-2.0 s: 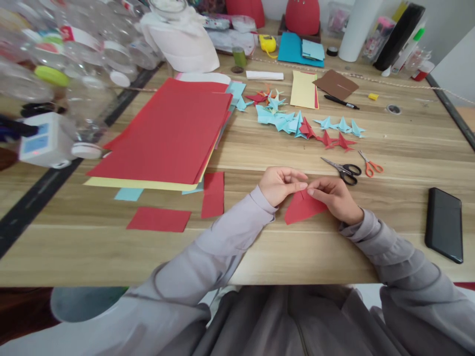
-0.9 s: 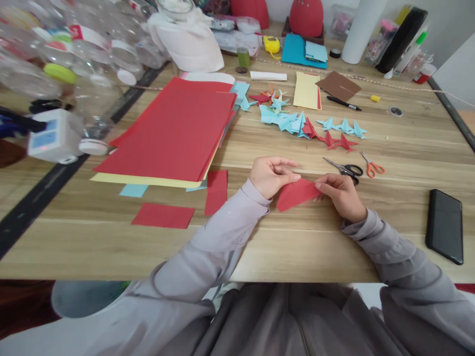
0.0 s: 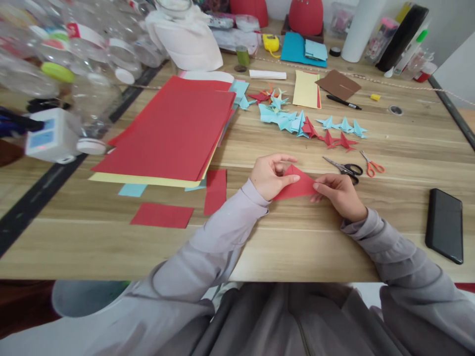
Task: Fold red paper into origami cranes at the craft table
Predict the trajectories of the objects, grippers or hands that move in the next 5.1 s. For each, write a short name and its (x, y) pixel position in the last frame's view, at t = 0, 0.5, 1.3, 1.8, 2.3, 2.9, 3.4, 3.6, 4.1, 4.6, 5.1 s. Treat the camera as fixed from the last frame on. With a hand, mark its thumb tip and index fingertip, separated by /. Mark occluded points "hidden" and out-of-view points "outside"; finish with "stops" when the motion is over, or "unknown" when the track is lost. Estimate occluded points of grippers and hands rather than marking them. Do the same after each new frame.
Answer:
folded red paper triangle: (297, 185) (302, 187) (309, 200) (310, 199) (312, 195) (312, 192) (311, 195) (311, 195) (310, 195) (309, 191) (312, 195)
left hand: (304, 179)/(300, 162) (309, 180)/(300, 163) (312, 189)/(315, 174) (309, 188)/(313, 173) (303, 189)/(310, 172) (298, 178)/(300, 169) (307, 188)/(310, 175) (306, 189)/(309, 178) (302, 188)/(298, 175) (294, 186)/(295, 172) (313, 192)/(308, 179)
right hand: (310, 184)/(312, 190) (311, 181)/(313, 189) (308, 183)/(313, 188) (310, 181)/(314, 186) (315, 176)/(318, 180) (315, 174)/(319, 178) (305, 188)/(311, 184) (304, 190)/(311, 183) (307, 188)/(313, 179) (310, 184)/(316, 177) (309, 185)/(312, 182)

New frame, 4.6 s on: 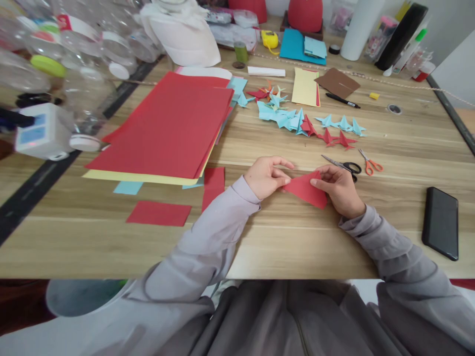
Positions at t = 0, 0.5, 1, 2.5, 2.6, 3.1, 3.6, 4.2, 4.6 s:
left hand: (293, 184)/(293, 170) (311, 190)/(307, 177) (314, 191)/(310, 176) (308, 176)/(303, 175) (308, 174)/(301, 173) (310, 183)/(304, 177) (311, 179)/(304, 174) (307, 178)/(309, 172) (310, 185)/(310, 178)
right hand: (309, 182)/(314, 175) (308, 183)/(310, 180) (310, 176)/(315, 189) (305, 183)/(307, 187) (305, 183)/(306, 184) (308, 181)/(309, 182) (321, 166)/(312, 176) (309, 182)/(309, 180) (312, 181)/(314, 176)

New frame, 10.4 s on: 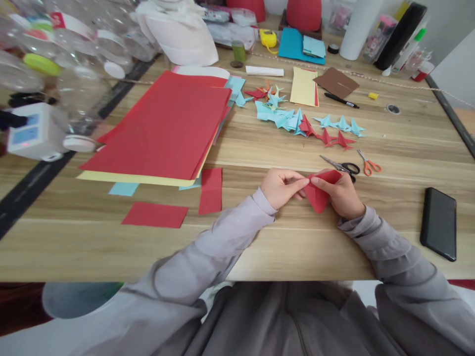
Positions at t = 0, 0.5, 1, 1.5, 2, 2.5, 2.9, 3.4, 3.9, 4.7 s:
left hand: (314, 181)/(311, 183) (313, 181)/(311, 183) (311, 182)/(310, 185) (312, 177)/(307, 180) (311, 183)/(309, 184) (316, 182)/(309, 186) (315, 185)/(311, 185) (313, 182)/(308, 184) (313, 171)/(303, 189) (316, 178)/(310, 183)
right hand: (311, 179)/(311, 181) (308, 182)/(310, 182) (308, 183)/(311, 181) (313, 178)/(316, 179) (312, 178)/(315, 178) (310, 180)/(313, 180) (310, 181)/(313, 181) (306, 187)/(313, 190) (305, 189)/(313, 193) (314, 182)/(319, 187)

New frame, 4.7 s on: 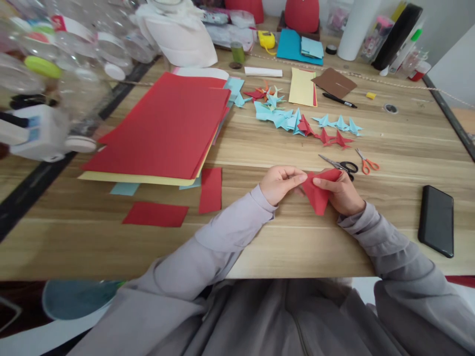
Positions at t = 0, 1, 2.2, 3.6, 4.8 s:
folded red paper triangle: (319, 191) (317, 193) (317, 189) (311, 180) (308, 160)
left hand: (314, 176)/(308, 182) (317, 182)/(307, 184) (311, 176)/(308, 180) (307, 170)/(302, 172) (303, 160)/(296, 169)
right hand: (312, 180)/(317, 185) (304, 190)/(311, 195) (310, 177)/(313, 183) (299, 166)/(304, 166) (299, 168)/(304, 162)

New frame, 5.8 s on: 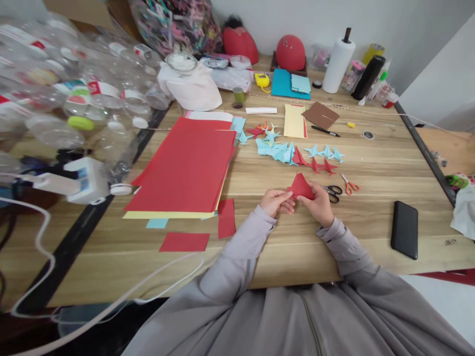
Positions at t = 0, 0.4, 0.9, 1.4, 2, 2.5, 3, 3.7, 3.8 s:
folded red paper triangle: (301, 187) (299, 190) (299, 189) (297, 194) (295, 196) (290, 188) stops
left hand: (299, 191)/(294, 201) (298, 196)/(295, 203) (298, 197)/(294, 205) (297, 203)/(295, 211) (297, 211)/(296, 213) (293, 200)/(297, 203) (300, 202)/(300, 206) stops
right hand: (296, 196)/(300, 185) (296, 199)/(299, 185) (296, 200)/(299, 183) (295, 203)/(296, 186) (294, 208)/(294, 189) (298, 200)/(302, 182) (300, 192)/(300, 196) (295, 195)/(297, 200) (294, 196)/(296, 200)

